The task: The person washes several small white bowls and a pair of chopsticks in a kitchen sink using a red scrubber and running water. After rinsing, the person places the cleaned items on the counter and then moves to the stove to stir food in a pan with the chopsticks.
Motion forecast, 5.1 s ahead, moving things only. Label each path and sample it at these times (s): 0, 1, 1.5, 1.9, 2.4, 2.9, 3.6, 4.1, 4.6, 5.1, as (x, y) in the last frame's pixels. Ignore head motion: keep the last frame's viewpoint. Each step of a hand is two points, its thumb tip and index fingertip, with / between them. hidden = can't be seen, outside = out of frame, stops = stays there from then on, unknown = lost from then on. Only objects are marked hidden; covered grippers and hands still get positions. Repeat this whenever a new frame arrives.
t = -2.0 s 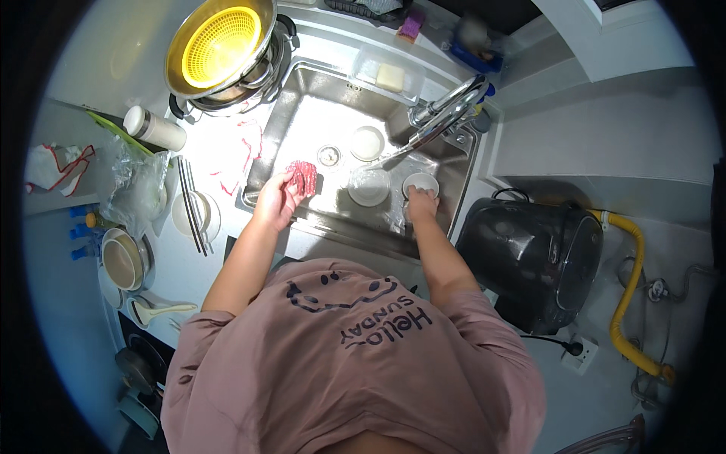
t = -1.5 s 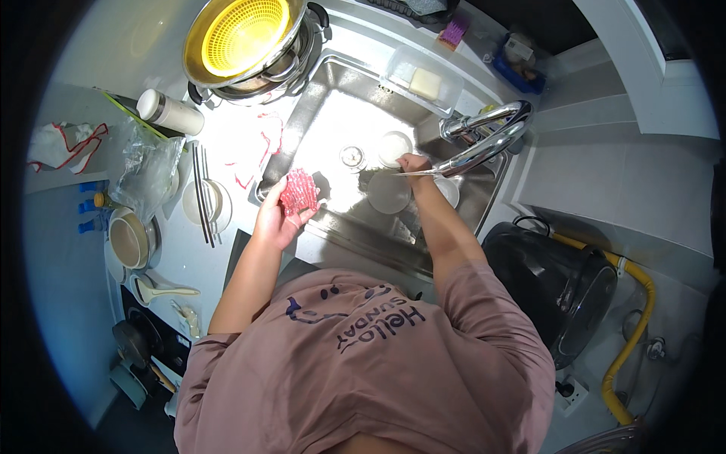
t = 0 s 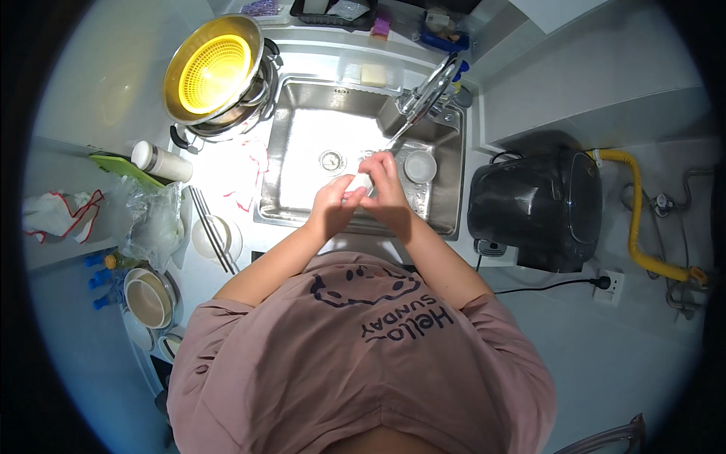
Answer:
red mesh scrubber: hidden (367, 165) (370, 165) (354, 146) (354, 155) (360, 157) (362, 150) (353, 136) (343, 122) (337, 136)
small white bowl: (361, 185) (356, 154) (364, 161) (355, 160) (348, 163) (348, 167) (354, 177) (349, 146) (337, 150) (331, 157)
left hand: (361, 189)/(359, 180) (382, 200)/(382, 177) (379, 193)/(391, 182) (374, 167)/(377, 159) (372, 166)/(362, 160) (357, 159)/(365, 152) (348, 193)/(357, 173) (379, 168)/(379, 162) (344, 132)/(344, 127) (341, 132)/(342, 131)
right hand: (355, 190)/(365, 166) (383, 131)/(357, 142) (387, 136)/(361, 144) (382, 138)/(355, 144) (373, 141)/(352, 148) (372, 145)/(357, 148) (377, 138)/(347, 148) (382, 136)/(372, 126) (330, 172)/(347, 138) (336, 181)/(350, 137)

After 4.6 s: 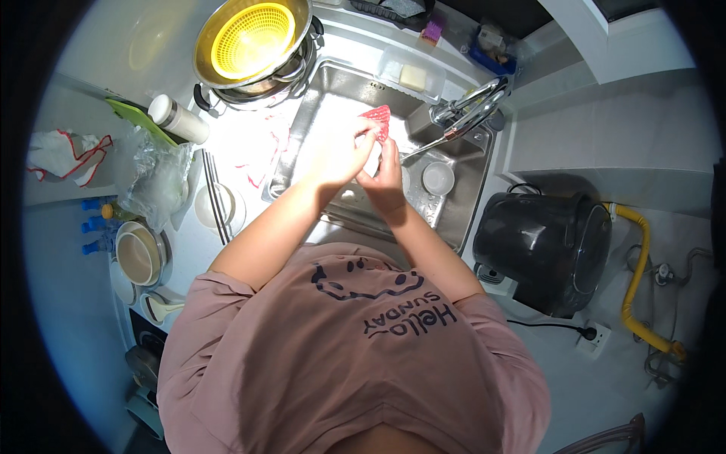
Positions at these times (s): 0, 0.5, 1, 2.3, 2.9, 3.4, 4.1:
red mesh scrubber: (378, 120) (367, 133) (345, 134) (338, 163) (340, 153) (330, 147) (338, 154)
small white bowl: (371, 153) (360, 160) (354, 156) (368, 153) (361, 145) (360, 144) (366, 148)
left hand: (376, 131)/(376, 126) (372, 130)/(373, 128) (352, 129)/(355, 128) (347, 176)/(350, 161) (359, 171)/(359, 160) (347, 160)/(344, 155) (347, 168)/(347, 154)
right hand: (351, 168)/(377, 137) (356, 179)/(381, 138) (351, 168)/(365, 127) (378, 121)/(349, 136) (354, 144)/(371, 122) (362, 130)/(363, 123) (382, 124)/(350, 131)

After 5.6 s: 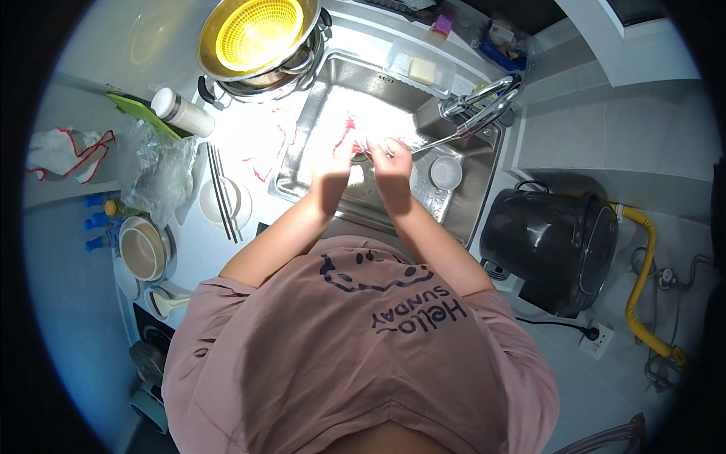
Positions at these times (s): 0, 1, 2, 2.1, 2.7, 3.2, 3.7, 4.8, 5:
red mesh scrubber: (349, 134) (339, 152) (341, 163) (338, 164) (350, 163) (351, 166) (348, 166) (346, 167) (341, 168)
small white bowl: (371, 134) (403, 135) (405, 150) (399, 157) (396, 144) (394, 145) (446, 164) (431, 199) (436, 208)
left hand: (359, 145)/(355, 128) (332, 145)/(342, 148) (336, 155)/(344, 160) (335, 155)/(343, 161) (346, 154)/(353, 164) (347, 156)/(354, 167) (343, 157)/(351, 166) (341, 158)/(349, 170) (335, 160)/(343, 167)
right hand: (371, 137)/(372, 150) (388, 155)/(406, 152) (398, 164)/(418, 163) (398, 172)/(415, 168) (397, 166)/(410, 162) (399, 163)/(404, 160) (445, 176)/(454, 167) (426, 208)/(432, 199) (408, 184)/(414, 188)

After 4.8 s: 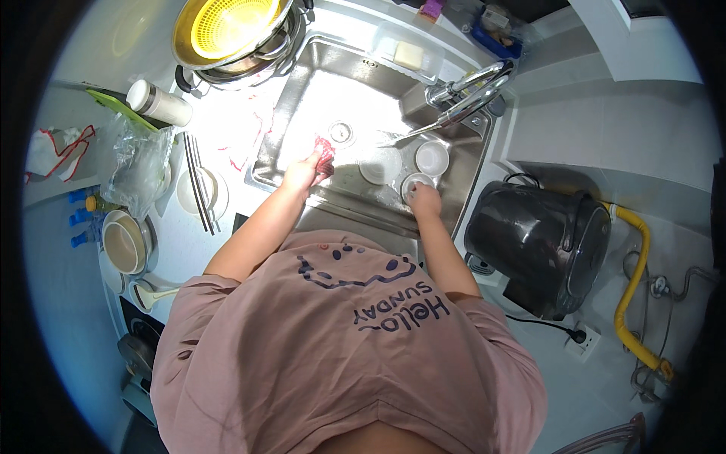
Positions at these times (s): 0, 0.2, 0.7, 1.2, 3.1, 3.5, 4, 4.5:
red mesh scrubber: (324, 155) (320, 157) (315, 160) (356, 148) (365, 152) (371, 119) (358, 119) (315, 133)
shallow white dish: (380, 165) (380, 165) (373, 161) (385, 170) (366, 129) (363, 135) (351, 134) (357, 123)
left hand: (320, 146)/(328, 159) (313, 148)/(322, 156) (308, 149)/(316, 153) (352, 161)/(357, 153) (352, 158)/(359, 146) (363, 128)/(369, 124) (352, 125)/(363, 119) (318, 138)/(321, 130)
right hand: (410, 198)/(416, 189) (393, 173)/(398, 177) (392, 166)/(396, 173) (406, 169)/(412, 179) (410, 117)/(397, 116) (383, 121)/(370, 121) (376, 126)/(363, 132) (392, 120)/(388, 113)

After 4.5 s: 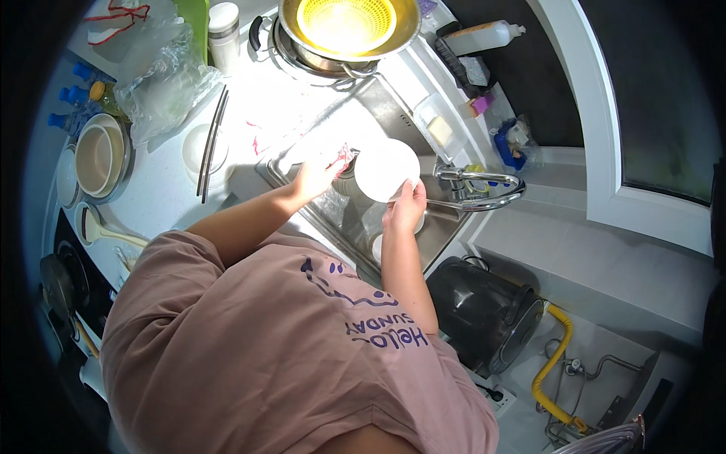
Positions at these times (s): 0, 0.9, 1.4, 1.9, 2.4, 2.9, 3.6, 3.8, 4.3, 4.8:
red mesh scrubber: (343, 158) (348, 167) (345, 168) (340, 171) (392, 196) (394, 201) (394, 201) (391, 204) (395, 200) (399, 196)
shallow white dish: (387, 170) (415, 186) (407, 193) (393, 199) (392, 216) stops
left hand: (343, 163)/(348, 157) (346, 161)/(345, 159) (344, 163)/(339, 156) (344, 164)/(343, 161) (388, 181)/(402, 189) (398, 192)/(401, 202) (391, 176)/(394, 187) (396, 182)/(406, 196) (396, 179)/(397, 193) (400, 187)/(396, 204)
right hand: (410, 179)/(408, 171) (421, 195)/(424, 193) (411, 202)/(413, 205) (405, 199)/(414, 206) (393, 211)/(391, 216) (410, 194)/(401, 199) (414, 194)/(405, 201) (406, 182)/(403, 196) (412, 192)/(408, 203) (411, 183)/(410, 190)

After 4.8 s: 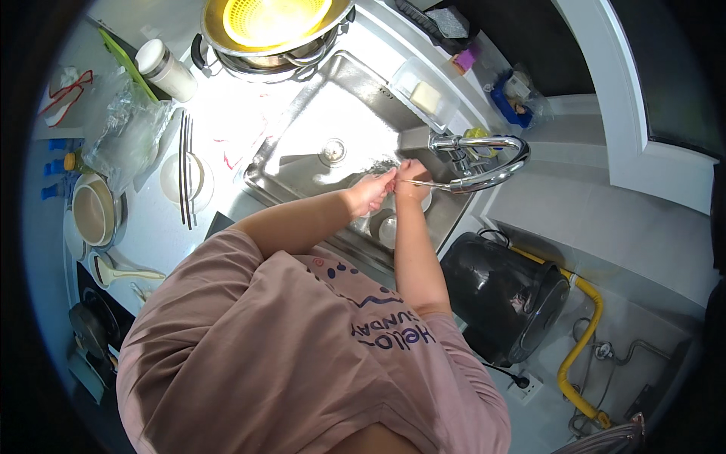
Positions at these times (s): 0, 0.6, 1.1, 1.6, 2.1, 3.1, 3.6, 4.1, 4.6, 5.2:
red mesh scrubber: (395, 177) (405, 192) (406, 184) hidden hidden hidden hidden hidden (325, 172) outside
left hand: (393, 168)/(392, 187) (418, 167)/(423, 185) (416, 173)/(413, 175) (412, 164)/(404, 178) (420, 172)/(418, 183) (411, 167)/(409, 179) (421, 167)/(406, 184) (350, 165)/(342, 169) (319, 170)/(322, 165) outside
right hand: (406, 160)/(407, 167) (417, 176)/(416, 185) (421, 191)/(420, 197) (419, 193)/(412, 200) (423, 181)/(415, 178) (447, 194)/(428, 185) (435, 194)/(413, 187) (425, 186)/(412, 186) (387, 179)/(388, 181) (381, 192)/(382, 193)

